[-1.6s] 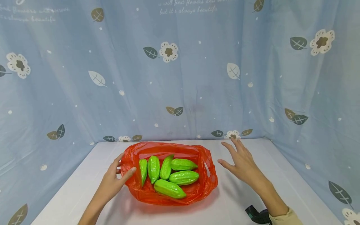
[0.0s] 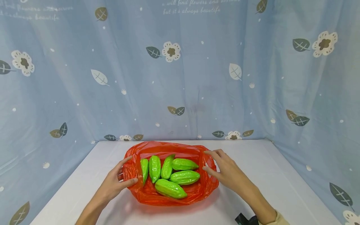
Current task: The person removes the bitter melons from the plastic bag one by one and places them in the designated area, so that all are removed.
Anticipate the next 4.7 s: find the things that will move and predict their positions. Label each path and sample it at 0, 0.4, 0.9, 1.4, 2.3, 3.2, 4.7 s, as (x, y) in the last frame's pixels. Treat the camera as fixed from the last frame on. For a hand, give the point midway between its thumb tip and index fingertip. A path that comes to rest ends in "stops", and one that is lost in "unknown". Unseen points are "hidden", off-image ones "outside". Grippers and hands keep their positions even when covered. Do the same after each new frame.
right hand: (204, 163) (191, 167) (181, 174) (181, 177) stops

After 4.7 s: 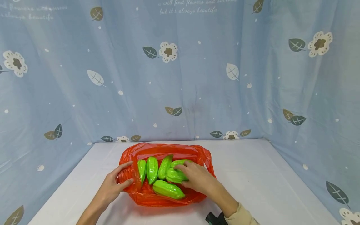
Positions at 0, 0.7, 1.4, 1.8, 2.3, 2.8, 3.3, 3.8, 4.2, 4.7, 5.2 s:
green bitter melon: (179, 176) (183, 169) (195, 162) (202, 157) (209, 152) (213, 150) (220, 150) (224, 152) (225, 154) (224, 156) (224, 158)
left hand: (131, 172) (131, 171) (130, 170) (129, 170) (125, 167) (123, 165) (122, 165) (124, 168) stops
right hand: (176, 178) (180, 172) (194, 164) (201, 158) (207, 154) (212, 152) (219, 149) (223, 150) (224, 153) stops

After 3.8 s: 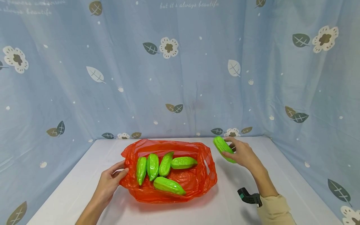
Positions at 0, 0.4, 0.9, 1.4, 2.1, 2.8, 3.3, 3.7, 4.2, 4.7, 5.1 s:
green bitter melon: (225, 150) (226, 152) (225, 154) stops
right hand: (224, 148) (225, 150) (224, 150) (223, 153) (223, 153) (222, 153) (223, 151) (221, 147) (214, 148) (206, 150) (199, 154)

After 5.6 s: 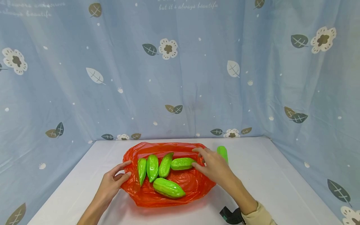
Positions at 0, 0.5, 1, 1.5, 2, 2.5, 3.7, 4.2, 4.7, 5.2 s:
green bitter melon: (169, 188) (169, 188) (169, 188) (169, 188) (169, 188) (169, 188) (169, 188) (169, 187) (172, 184) (179, 179)
right hand: (192, 160) (185, 167) (177, 174) (166, 179) (162, 185) (160, 187) (159, 189) (160, 188) (164, 184) (171, 178)

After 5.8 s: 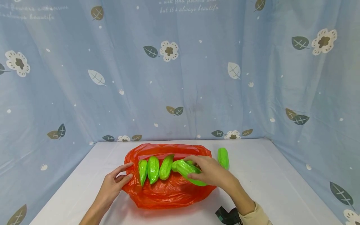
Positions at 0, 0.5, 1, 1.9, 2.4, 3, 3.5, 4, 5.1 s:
green bitter melon: (191, 173) (205, 166) (219, 161) (231, 157) stops
right hand: (185, 171) (199, 164) (214, 157) (228, 151) (233, 151) (235, 152) stops

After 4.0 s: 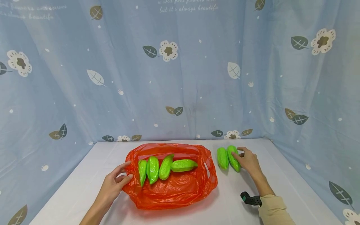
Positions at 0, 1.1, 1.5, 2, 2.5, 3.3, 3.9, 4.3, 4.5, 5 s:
right hand: (236, 152) (235, 152) (236, 150) (232, 148) (224, 149) (213, 153) (205, 158) (200, 161) (199, 162) (195, 162)

